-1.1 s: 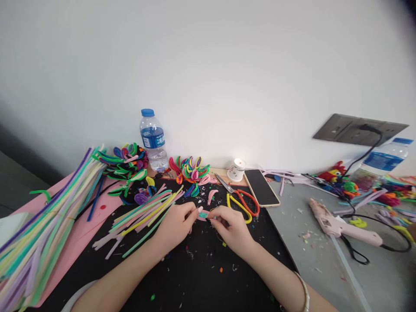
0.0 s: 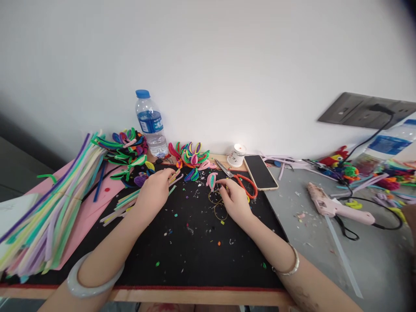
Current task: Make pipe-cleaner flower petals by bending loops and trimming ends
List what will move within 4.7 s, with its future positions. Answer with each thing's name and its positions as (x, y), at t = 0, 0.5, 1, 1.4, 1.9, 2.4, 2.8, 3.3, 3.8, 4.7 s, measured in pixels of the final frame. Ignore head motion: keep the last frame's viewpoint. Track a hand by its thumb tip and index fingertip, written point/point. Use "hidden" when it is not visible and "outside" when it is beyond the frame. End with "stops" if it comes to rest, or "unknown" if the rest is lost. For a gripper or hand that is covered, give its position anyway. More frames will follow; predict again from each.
short yellow pipe cleaner: (173, 179) (192, 176) (206, 194) (208, 193) (196, 217) (195, 226) (197, 225) (197, 229) (196, 227) (197, 188)
short pink pipe cleaner: (174, 174) (193, 173) (208, 196) (210, 195) (198, 219) (197, 227) (195, 225) (199, 229) (198, 228) (186, 216)
left hand: (168, 180)/(176, 175) (186, 180)/(191, 176) (202, 196)/(205, 192) (203, 196)/(206, 196) (210, 204)/(211, 204) (210, 205)/(207, 216) (212, 202)/(208, 215) (210, 207)/(207, 220) (214, 205)/(211, 217) (203, 188)/(202, 198)
right hand: (223, 188)/(216, 184) (220, 190)/(214, 186) (217, 188)/(218, 197) (219, 186)/(218, 189) (216, 189)/(213, 191) (212, 197)/(209, 194) (211, 196)/(213, 198) (211, 196)/(210, 198) (214, 195)/(213, 199) (238, 190)/(240, 182)

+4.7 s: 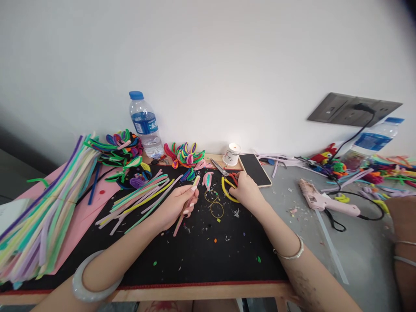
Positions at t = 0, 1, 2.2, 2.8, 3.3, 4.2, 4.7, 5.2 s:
scissors with red and yellow handles: (228, 176) (219, 180) (214, 186) (213, 185) (213, 185) (214, 187) (215, 186) (231, 174)
short yellow pipe cleaner: (193, 187) (185, 176) (189, 185) (188, 184) (186, 184) (177, 217) (177, 215) (180, 215)
short pink pipe cleaner: (183, 215) (178, 206) (179, 215) (178, 214) (178, 213) (179, 213) (176, 214) (177, 217)
left hand: (198, 187)/(198, 197) (190, 180)/(191, 186) (194, 185)/(195, 193) (192, 183)/(192, 191) (191, 183)/(192, 190) (193, 186)/(194, 194) (193, 186)/(193, 194) (195, 184)/(197, 192)
right hand: (233, 188)/(235, 180) (217, 188)/(224, 176) (215, 195)/(218, 184) (214, 192)/(218, 181) (214, 192)/(219, 181) (215, 193)/(221, 188) (218, 192)/(224, 190) (232, 181)/(237, 181)

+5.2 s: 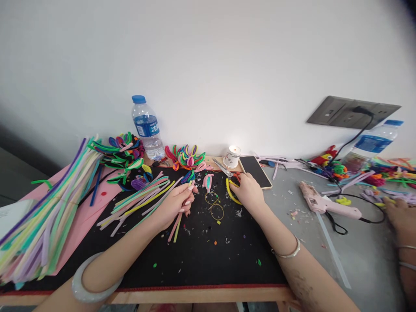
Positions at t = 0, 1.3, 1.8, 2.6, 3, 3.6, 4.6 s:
scissors with red and yellow handles: (231, 176) (233, 179) (233, 179) (229, 178) (229, 178) (214, 186) (211, 189)
short yellow pipe cleaner: (180, 217) (186, 224) (189, 219) (183, 214) (179, 214) (176, 210) (176, 207)
short pink pipe cleaner: (177, 218) (184, 225) (185, 224) (182, 218) (177, 215) (172, 213) (172, 212)
left hand: (195, 186)/(197, 194) (208, 204)/(207, 214) (208, 202)/(207, 211) (201, 192)/(205, 190) (195, 185)/(198, 189) (190, 182)/(191, 190) (187, 180)/(189, 187)
right hand: (232, 183)/(237, 183) (214, 189)/(213, 197) (208, 199)/(208, 201) (234, 184)/(234, 177) (237, 188)/(238, 182) (212, 194)/(220, 188) (209, 197)/(217, 191)

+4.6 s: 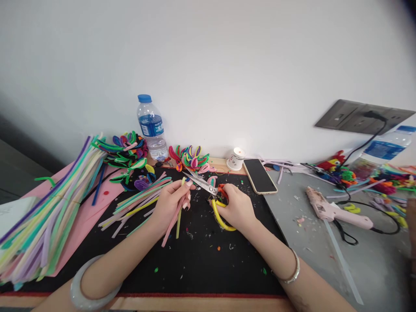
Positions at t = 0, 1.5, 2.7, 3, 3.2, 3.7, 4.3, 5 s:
left hand: (192, 183)/(193, 190) (192, 183)/(193, 188) (192, 182)/(195, 188) (192, 183)/(195, 189) (192, 183)/(195, 189) (193, 182)/(195, 188) (196, 182)/(200, 184) (193, 182)/(195, 186)

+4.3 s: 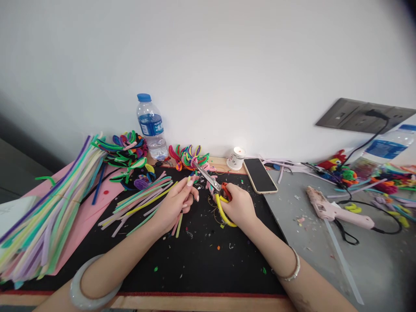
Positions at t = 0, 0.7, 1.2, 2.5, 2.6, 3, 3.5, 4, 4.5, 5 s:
short yellow pipe cleaner: (181, 217) (180, 217) (178, 214) (170, 226) (170, 226) (170, 227) (172, 222) (172, 223) (172, 221) (174, 218)
short pink pipe cleaner: (178, 218) (177, 218) (184, 206) (180, 205) stops
left hand: (196, 181)/(200, 183) (193, 181)/(195, 185) (192, 182)/(197, 180) (191, 183)/(191, 182) stops

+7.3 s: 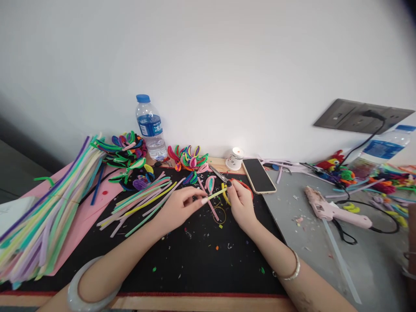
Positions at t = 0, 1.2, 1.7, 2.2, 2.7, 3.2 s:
short yellow pipe cleaner: (214, 195) (201, 201) (200, 197) (200, 194) (192, 194) (178, 181)
short pink pipe cleaner: (208, 198) (208, 198) (208, 198) (208, 198) (208, 199) (202, 186)
left hand: (205, 200)/(207, 199) (197, 192)/(191, 198) (197, 189)/(195, 192) (199, 191)/(201, 183) (194, 184)/(198, 183) (179, 173)/(187, 176)
right hand: (229, 186)/(233, 198) (210, 200)/(208, 199) (210, 198)/(211, 199) (210, 199)/(210, 201) (212, 202)/(215, 202) (217, 196)/(213, 195)

